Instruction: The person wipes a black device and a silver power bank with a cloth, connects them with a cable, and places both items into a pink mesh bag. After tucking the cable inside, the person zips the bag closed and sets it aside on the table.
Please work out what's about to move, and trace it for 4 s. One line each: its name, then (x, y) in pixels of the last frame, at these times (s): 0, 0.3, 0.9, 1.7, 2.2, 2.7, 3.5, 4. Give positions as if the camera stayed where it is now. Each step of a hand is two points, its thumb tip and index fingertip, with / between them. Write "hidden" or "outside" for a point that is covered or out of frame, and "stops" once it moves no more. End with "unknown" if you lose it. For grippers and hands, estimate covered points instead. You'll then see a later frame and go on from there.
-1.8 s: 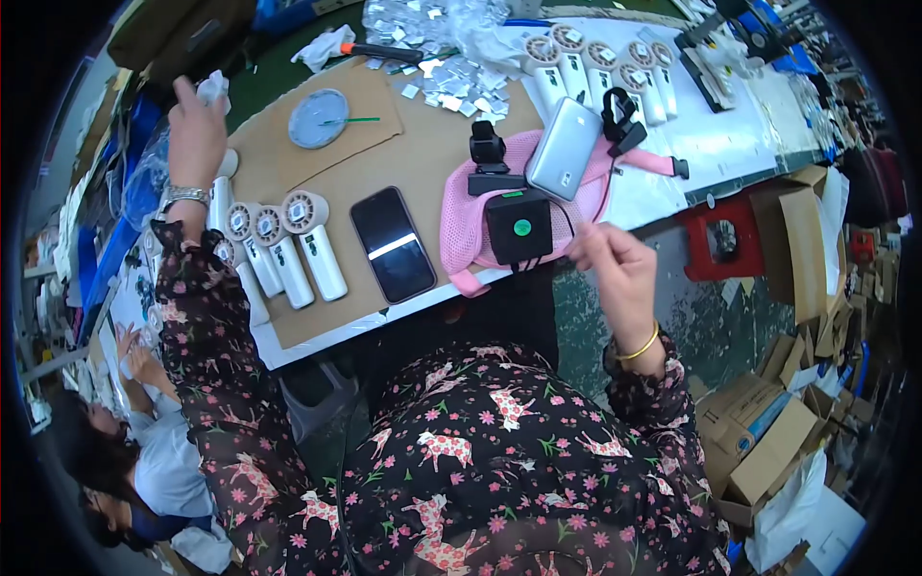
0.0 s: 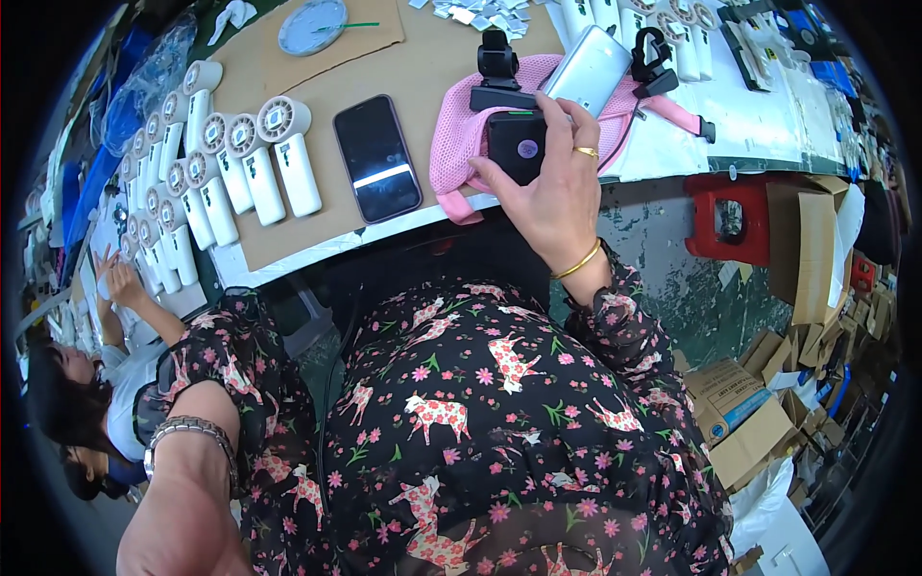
black box device with green sticker: (519, 145) (535, 145) (554, 148) (593, 139) (643, 121) (658, 116) (645, 121) (651, 132)
pink mesh bag: (475, 141) (475, 141) (502, 132) (525, 146) stops
small black camera with strap: (500, 76) (500, 76) (500, 76) (502, 53) (505, 60) (511, 103) (562, 111) (574, 143)
right hand: (486, 160)/(545, 96) (504, 160)/(561, 98) (528, 165)/(595, 109) (591, 148)/(640, 97) (670, 124)/(661, 86) (687, 108)/(651, 85) (684, 122)/(625, 85) (684, 122)/(616, 94)

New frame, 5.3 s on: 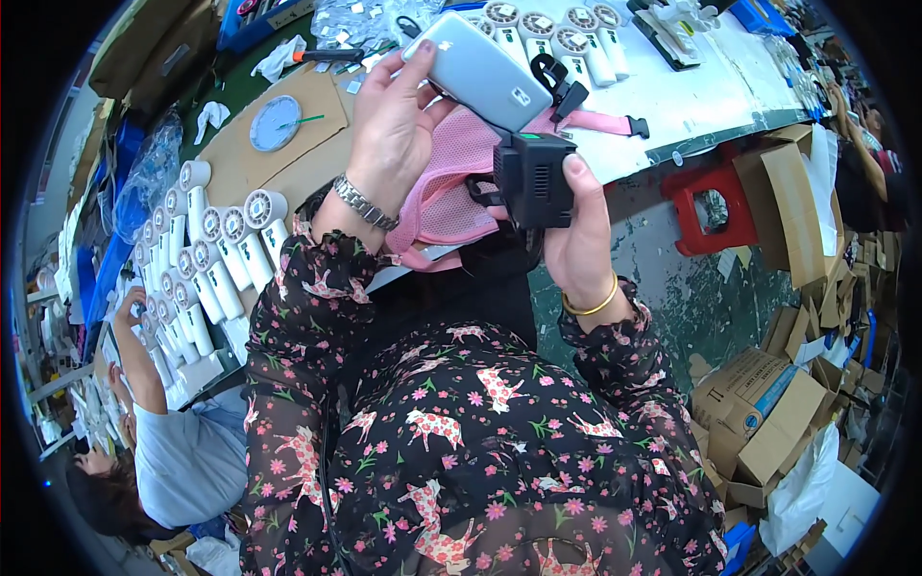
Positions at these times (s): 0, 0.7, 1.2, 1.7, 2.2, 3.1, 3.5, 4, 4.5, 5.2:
black box device with green sticker: (534, 180) (497, 164) (565, 161) (556, 193) (492, 269) (482, 291) (489, 319) (532, 287) (519, 279) (481, 256)
silver power bank: (480, 72) (417, 68) (471, 85) (461, 107) (395, 201) (375, 252) (442, 261) (479, 222) (480, 209) (505, 189)
left hand: (426, 48)/(421, 47) (349, 93)/(378, 78) (410, 92)/(441, 84) (396, 109)/(428, 107) (342, 178)/(371, 171) (362, 182)/(420, 190) (486, 226)/(487, 214) (506, 215)/(461, 162) (477, 195)/(465, 168) (450, 240)/(426, 207)
right hand: (577, 154)/(532, 137) (492, 178)/(530, 108) (608, 144)/(564, 124) (610, 168)/(534, 152) (534, 225)/(456, 226) (510, 268)/(450, 247) (526, 315)/(465, 270) (579, 260)/(512, 237) (563, 247)/(498, 237) (512, 224)/(470, 214)

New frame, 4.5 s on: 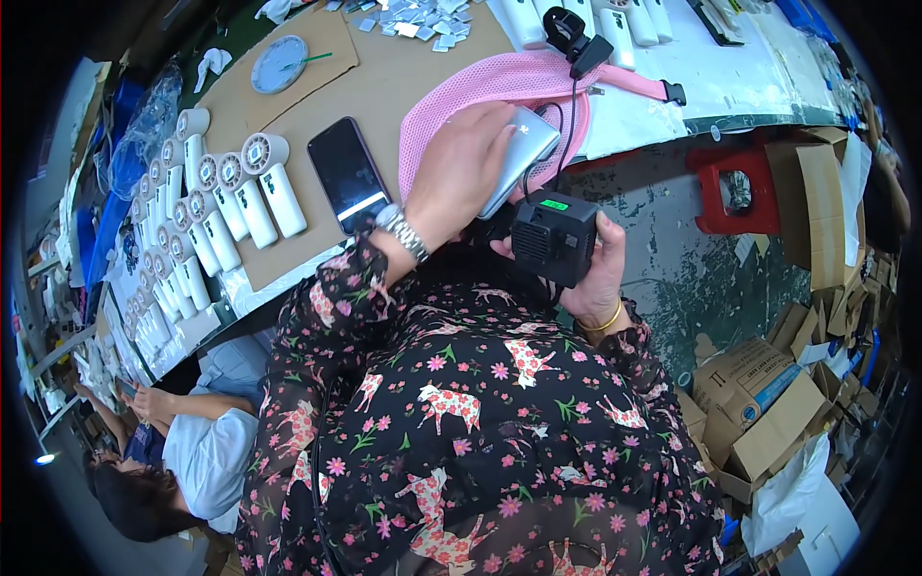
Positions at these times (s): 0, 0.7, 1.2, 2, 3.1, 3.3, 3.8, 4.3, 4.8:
black box device with green sticker: (555, 238) (515, 208) (520, 181) (534, 156) (527, 117) (527, 117) (527, 117) hidden hidden
silver power bank: (519, 156) (548, 136) stops
pink mesh bag: (490, 98) (490, 98) (490, 98) (515, 88) (522, 85) (523, 81) (525, 84) (537, 81) (514, 123)
small black camera with strap: (576, 42) (576, 42) (576, 42) (576, 42) (576, 42) (576, 42) (609, 46) (685, 121) (598, 58)
left hand: (515, 140)/(502, 110) (485, 187)/(457, 148) (528, 223)/(502, 142) (493, 103)/(497, 93) (531, 156)/(530, 89) (533, 158)/(531, 85) (531, 162)/(533, 89) (549, 140)/(565, 110) (580, 87)/(578, 82)
right hand: (607, 208)/(533, 189) (555, 176)/(506, 161) (541, 191)/(546, 152) (519, 170)/(577, 128) (612, 130)/(624, 123) (621, 100)/(645, 97) (597, 68)/(627, 61) (650, 123)/(645, 112) (594, 94)/(601, 89)

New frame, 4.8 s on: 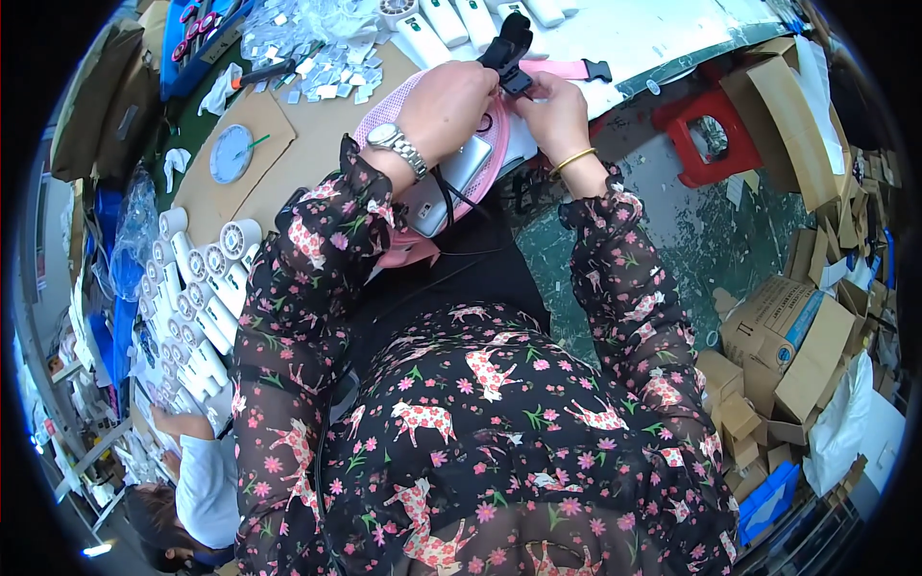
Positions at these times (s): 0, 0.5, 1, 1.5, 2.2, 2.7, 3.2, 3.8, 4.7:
silver power bank: (449, 184) (449, 184) hidden hidden hidden hidden (459, 145) (436, 166) (446, 160)
pink mesh bag: (439, 151) (457, 147) (426, 124) (430, 138) (434, 130) (426, 127) (466, 94) (438, 120) (447, 112)
small black camera with strap: (510, 58) (574, 71) (547, 65) (546, 65) (564, 55) (547, 127) (542, 105) (526, 101) (525, 66)
left hand: (489, 96)/(487, 91) (500, 101)/(505, 100) (501, 93)/(507, 87) (506, 112)/(512, 101) (510, 164)/(512, 157) (485, 131)/(476, 127) (464, 151)/(463, 128) (406, 206)/(399, 190) (440, 160)/(442, 136)
right hand: (514, 95)/(520, 87) (537, 91)/(541, 96) (515, 79)/(513, 103) (508, 95)/(506, 107) (522, 68)/(528, 76) (509, 146)/(511, 153) (478, 134)/(478, 143) (469, 127)/(475, 142) (478, 78)/(491, 96)

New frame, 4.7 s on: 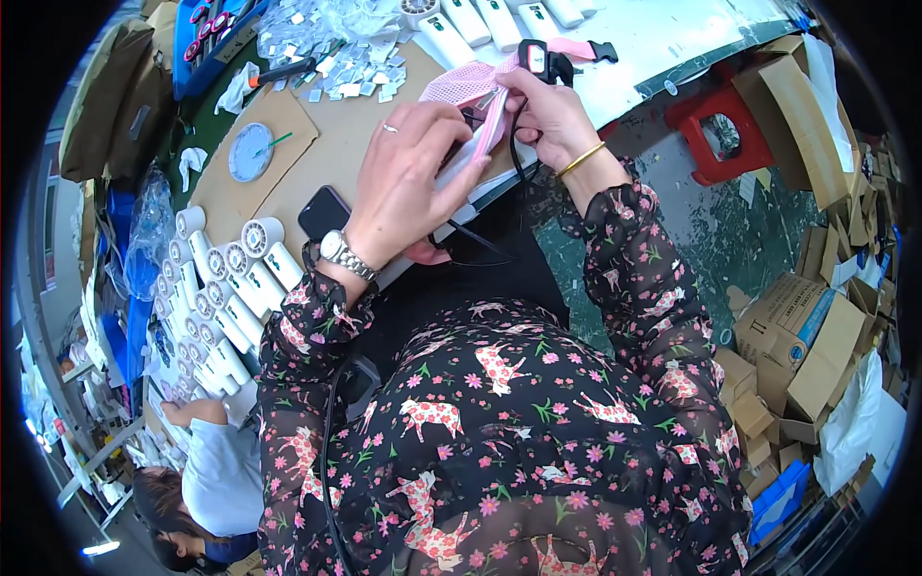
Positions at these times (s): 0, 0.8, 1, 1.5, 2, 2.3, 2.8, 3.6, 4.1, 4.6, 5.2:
white wiping cloth: (190, 161) (190, 161) (190, 161) (190, 161) (190, 161) (190, 161) (190, 161) (187, 146) (185, 138) (189, 135) (426, 190)
pink mesh bag: (468, 108) (473, 123) (468, 120) (484, 100) (458, 103) (438, 133) (419, 65) (463, 122) stops
small black camera with strap: (545, 63) (576, 59) (563, 61) (551, 64) (531, 95) (508, 97) (458, 47) (526, 44) (518, 50) stops
left hand: (463, 155)/(466, 132) (438, 210)/(440, 189) (448, 206)/(427, 163) (511, 124)/(450, 69) (480, 101)/(427, 69) (464, 89)/(432, 60) (461, 99)/(369, 69) (206, 130)/(208, 132) (180, 146)/(179, 151) (154, 158)/(157, 144) (389, 194)/(398, 174)
right hand: (498, 75)/(511, 93) (537, 54)/(539, 67) (531, 54)/(536, 68) (555, 60)/(551, 74) (596, 91)/(579, 102) (582, 86)/(566, 99) (480, 75)/(491, 80) (554, 91)/(561, 81) (578, 106)/(577, 92) (570, 105)/(567, 93) (572, 103)/(568, 91)

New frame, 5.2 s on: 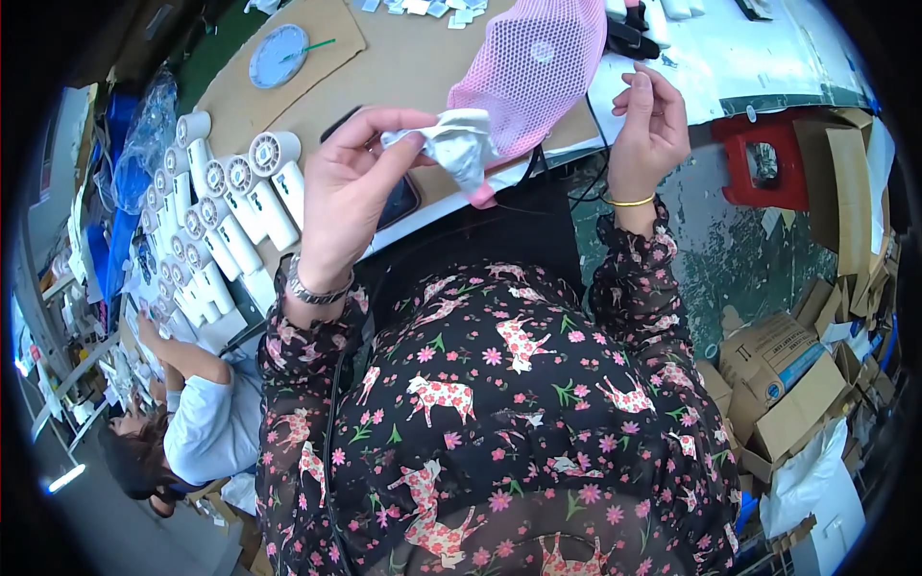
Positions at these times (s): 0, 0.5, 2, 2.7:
white wiping cloth: (458, 144) (434, 217) (424, 277) (427, 288)
left hand: (413, 140)/(426, 116) (386, 213)/(391, 207) (382, 322)/(382, 345) (388, 325)/(384, 343)
right hand: (638, 83)/(635, 67) (473, 214)/(453, 197) (426, 277)/(411, 275) (435, 281)/(419, 281)

